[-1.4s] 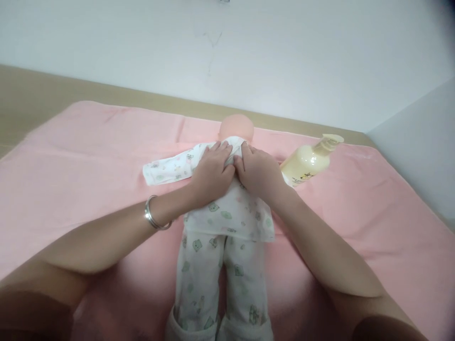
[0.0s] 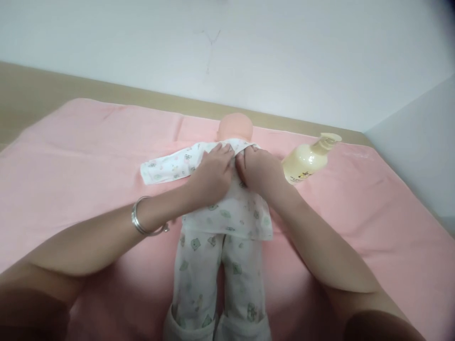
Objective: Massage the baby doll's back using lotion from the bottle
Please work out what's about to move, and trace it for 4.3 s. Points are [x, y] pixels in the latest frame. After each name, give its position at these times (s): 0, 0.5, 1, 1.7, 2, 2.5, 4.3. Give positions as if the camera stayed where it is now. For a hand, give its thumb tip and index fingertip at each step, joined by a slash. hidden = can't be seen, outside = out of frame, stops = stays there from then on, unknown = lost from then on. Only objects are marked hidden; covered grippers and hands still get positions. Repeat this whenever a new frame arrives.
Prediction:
left hand: [229, 164]/[236, 155] [224, 155]/[226, 144] [225, 155]/[226, 144] [228, 166]/[235, 149] [225, 152]/[225, 143] [224, 156]/[226, 142] [222, 152]/[231, 153]
right hand: [240, 156]/[246, 159] [235, 160]/[233, 143] [235, 158]/[235, 140] [237, 158]/[243, 151] [229, 169]/[226, 152] [230, 172]/[234, 154] [230, 171]/[222, 150]

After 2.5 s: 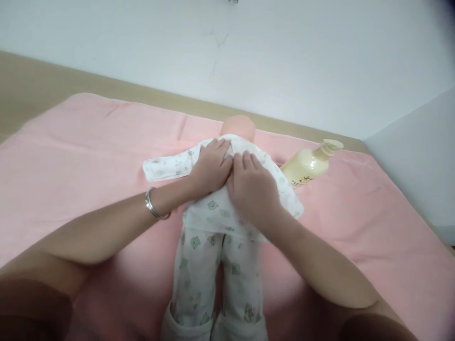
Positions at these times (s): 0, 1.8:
left hand: [227, 156]/[229, 143] [226, 153]/[234, 154]
right hand: [232, 172]/[237, 155] [233, 172]/[225, 150]

